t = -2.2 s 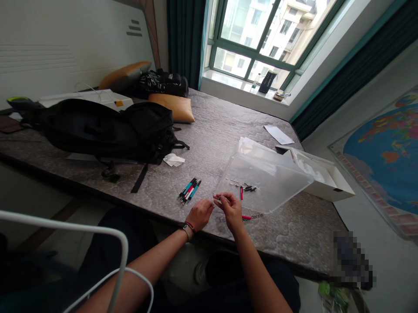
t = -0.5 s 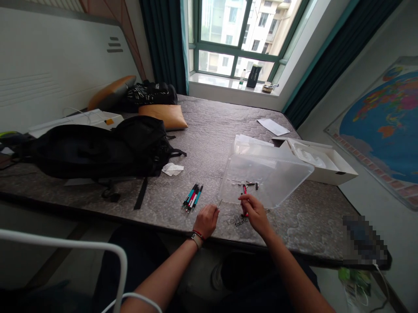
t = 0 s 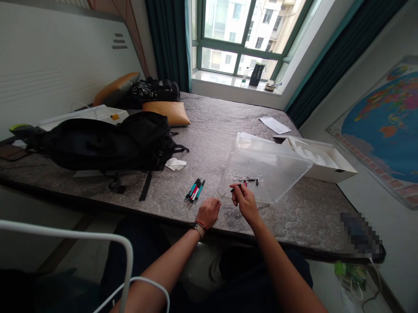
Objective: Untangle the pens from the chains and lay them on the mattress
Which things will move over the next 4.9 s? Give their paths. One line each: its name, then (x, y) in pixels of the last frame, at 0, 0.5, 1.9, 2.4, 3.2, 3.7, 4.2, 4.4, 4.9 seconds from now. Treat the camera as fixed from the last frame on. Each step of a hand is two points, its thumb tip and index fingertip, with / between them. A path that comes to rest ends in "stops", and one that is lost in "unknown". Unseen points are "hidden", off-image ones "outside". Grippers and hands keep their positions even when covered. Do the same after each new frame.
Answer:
white pen with black ends: (221, 199) (221, 199) (222, 203) (223, 205) (221, 201) (222, 200) (227, 204) (228, 205) (231, 206)
black pen grip sleeve: (233, 190) (223, 192) (230, 197) (227, 203) (225, 197) (226, 198) (231, 203) (232, 204) (234, 206)
right hand: (236, 187)/(231, 186) (224, 192)/(221, 194) (226, 197)/(229, 196) (229, 199)/(230, 197) (242, 182)/(242, 180) (241, 179)/(240, 180) (244, 203)/(242, 201) (244, 205)/(242, 202) (241, 208)/(239, 207)

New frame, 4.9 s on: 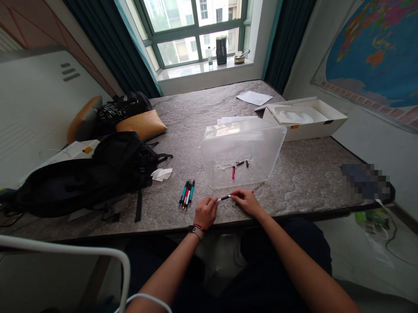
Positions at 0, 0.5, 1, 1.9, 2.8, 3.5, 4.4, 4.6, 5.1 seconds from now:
white pen with black ends: (222, 198) (222, 200) (221, 200) (221, 200) (223, 197) (228, 200) (224, 201) (209, 200) (194, 197)
black pen grip sleeve: (225, 197) (225, 199) (225, 199) (225, 200) (228, 194) (234, 194) (229, 193) (207, 187) (194, 184)
left hand: (217, 203)/(219, 200) (217, 204)/(219, 200) (217, 204)/(219, 200) (217, 204)/(219, 199) (216, 204)/(218, 199) (222, 209)/(218, 199) (224, 211)/(220, 208) (221, 210)/(218, 205) (219, 208)/(219, 200)
right hand: (231, 197)/(230, 196) (230, 197)/(231, 200) (229, 195)/(233, 203) (229, 197)/(235, 207) (234, 190)/(234, 193) (238, 187)/(235, 191) (233, 187)/(230, 191) (206, 190)/(208, 194) (191, 187)/(196, 186)

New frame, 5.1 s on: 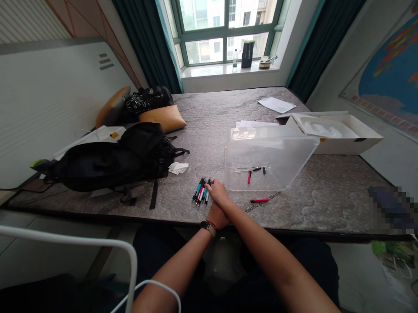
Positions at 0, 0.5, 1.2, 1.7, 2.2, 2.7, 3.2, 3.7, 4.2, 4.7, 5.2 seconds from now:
red pen barrel: (250, 177) (250, 177) (250, 177) (250, 177) (250, 177) (249, 178) (239, 188) (232, 202) stops
left hand: (232, 210)/(233, 202) (233, 208)/(230, 211) (233, 208)/(230, 211) (233, 209)/(230, 211) (232, 208)/(230, 211) (232, 208)/(230, 211) (234, 208)/(231, 204) stops
right hand: (207, 184)/(211, 185) (251, 175)/(251, 175) (258, 171)/(255, 171) (258, 171)/(255, 170) (261, 167)/(258, 164) (253, 176)/(249, 173) (237, 190)/(236, 189) (245, 181)/(243, 180) (258, 169)/(256, 168) (258, 171)/(255, 168) (270, 163)/(271, 163)

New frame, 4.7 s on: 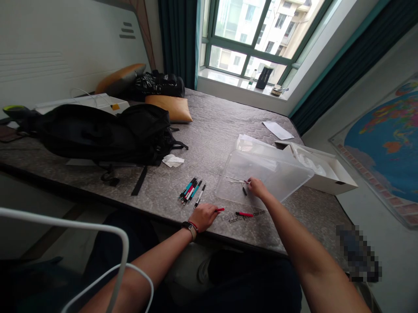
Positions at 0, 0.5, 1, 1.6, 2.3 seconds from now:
black pen grip sleeve: (244, 191) (244, 191) (244, 191) (239, 192) (231, 203)
right hand: (250, 186)/(247, 183) (263, 182)/(265, 182) (247, 180)/(250, 180) (238, 195)/(238, 197) (227, 200)/(227, 197)

